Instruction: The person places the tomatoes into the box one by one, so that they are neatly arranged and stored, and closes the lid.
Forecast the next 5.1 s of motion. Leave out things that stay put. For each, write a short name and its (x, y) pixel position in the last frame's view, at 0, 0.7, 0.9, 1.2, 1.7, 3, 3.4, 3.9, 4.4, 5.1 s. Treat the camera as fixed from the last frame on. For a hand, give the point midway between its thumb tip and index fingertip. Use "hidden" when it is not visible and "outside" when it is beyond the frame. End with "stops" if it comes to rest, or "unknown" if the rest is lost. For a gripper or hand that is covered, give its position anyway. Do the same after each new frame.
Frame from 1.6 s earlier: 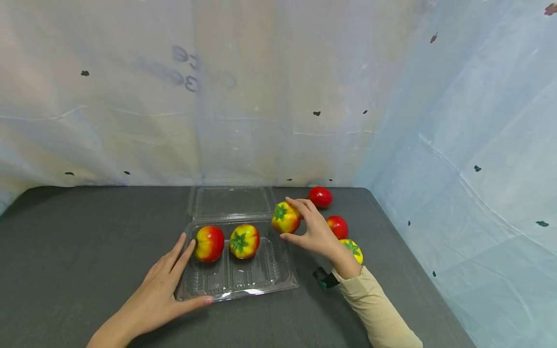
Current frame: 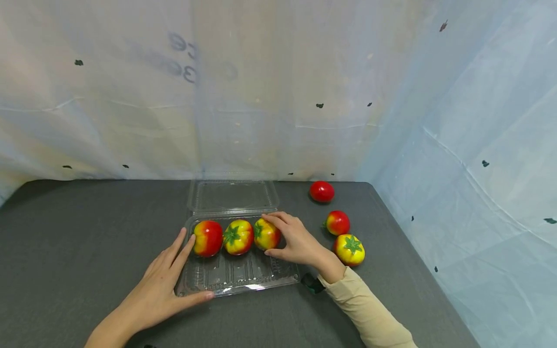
red and yellow tomato: (338, 223) (338, 223) (338, 223) (338, 223) (338, 223) (338, 223) (339, 224) (340, 224) (335, 221) (325, 218)
right hand: (260, 236) (258, 238) (260, 238) (265, 235) (284, 227) (323, 222) (325, 224) (327, 225) (323, 222) (315, 222)

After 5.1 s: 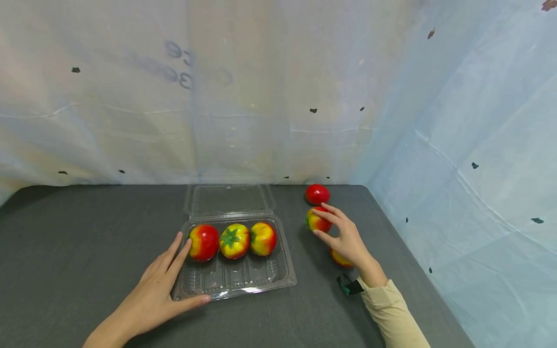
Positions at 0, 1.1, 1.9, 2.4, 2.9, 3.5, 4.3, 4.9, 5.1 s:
red and yellow tomato: (319, 220) (298, 227) (285, 244) (278, 256) (274, 262) (271, 264) stops
right hand: (310, 224) (296, 231) (284, 243) (275, 254) (269, 261) (264, 263) (259, 269) (274, 259) (283, 257)

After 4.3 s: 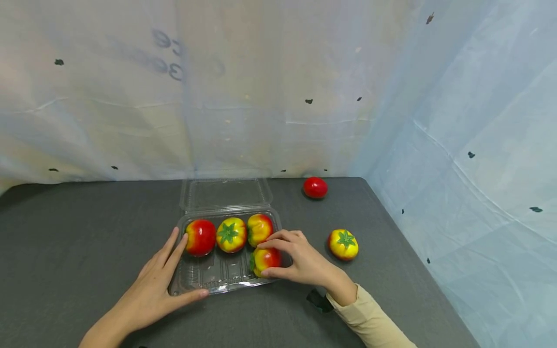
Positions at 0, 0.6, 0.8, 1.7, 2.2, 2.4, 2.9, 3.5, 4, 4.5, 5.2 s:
red and yellow tomato: (343, 245) (343, 245) (343, 245) (343, 245) (343, 245) (343, 245) (344, 244) (340, 243) (335, 242) (324, 237) (311, 229)
right hand: (257, 264) (272, 254) (280, 251) (311, 245) (322, 246) (325, 247) (332, 248) (332, 247) (326, 246) (317, 242) (303, 236)

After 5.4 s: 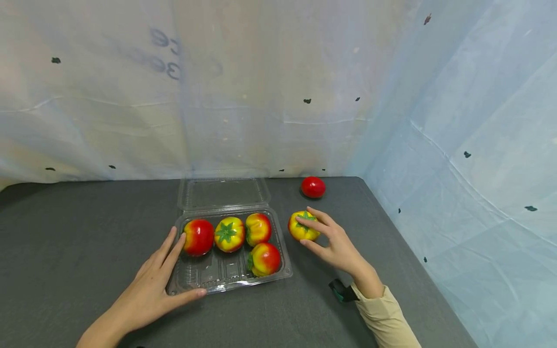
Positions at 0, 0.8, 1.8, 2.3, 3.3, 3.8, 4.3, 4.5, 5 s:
red and yellow tomato: (305, 226) (288, 224) (263, 230) (254, 234) (242, 246) (238, 255) (236, 264) stops
right hand: (296, 234) (280, 232) (258, 233) (246, 238) (238, 252) (231, 257) (225, 267) stops

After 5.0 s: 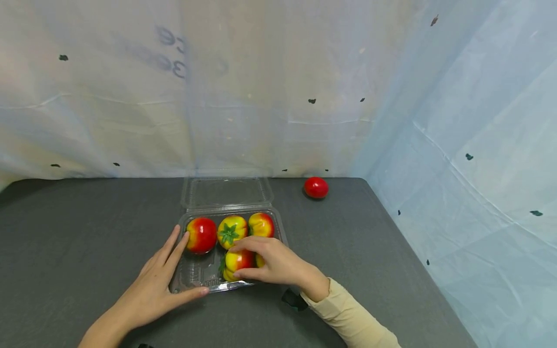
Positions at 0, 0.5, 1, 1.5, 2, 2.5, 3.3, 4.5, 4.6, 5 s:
right hand: (227, 266) (241, 253) (258, 239) (265, 232) (274, 224) (284, 216) (295, 206) (308, 194) (309, 193) (308, 189)

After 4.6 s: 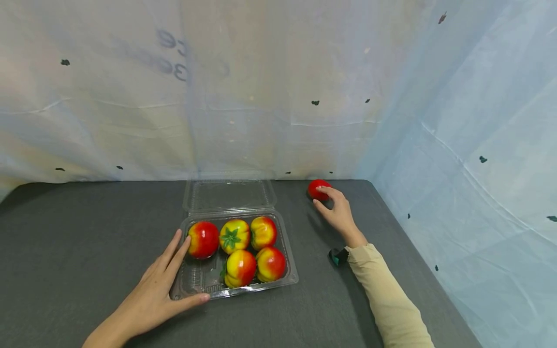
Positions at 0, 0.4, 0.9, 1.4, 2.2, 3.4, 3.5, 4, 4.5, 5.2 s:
red tomato: (319, 190) (319, 190) (319, 190) (318, 189) (322, 192) (321, 199) (321, 199) (318, 203) (315, 204) (309, 204)
right hand: (312, 196) (312, 192) (308, 190) (306, 188) (311, 192) (311, 198) (311, 199) (307, 203) (303, 204) (299, 206)

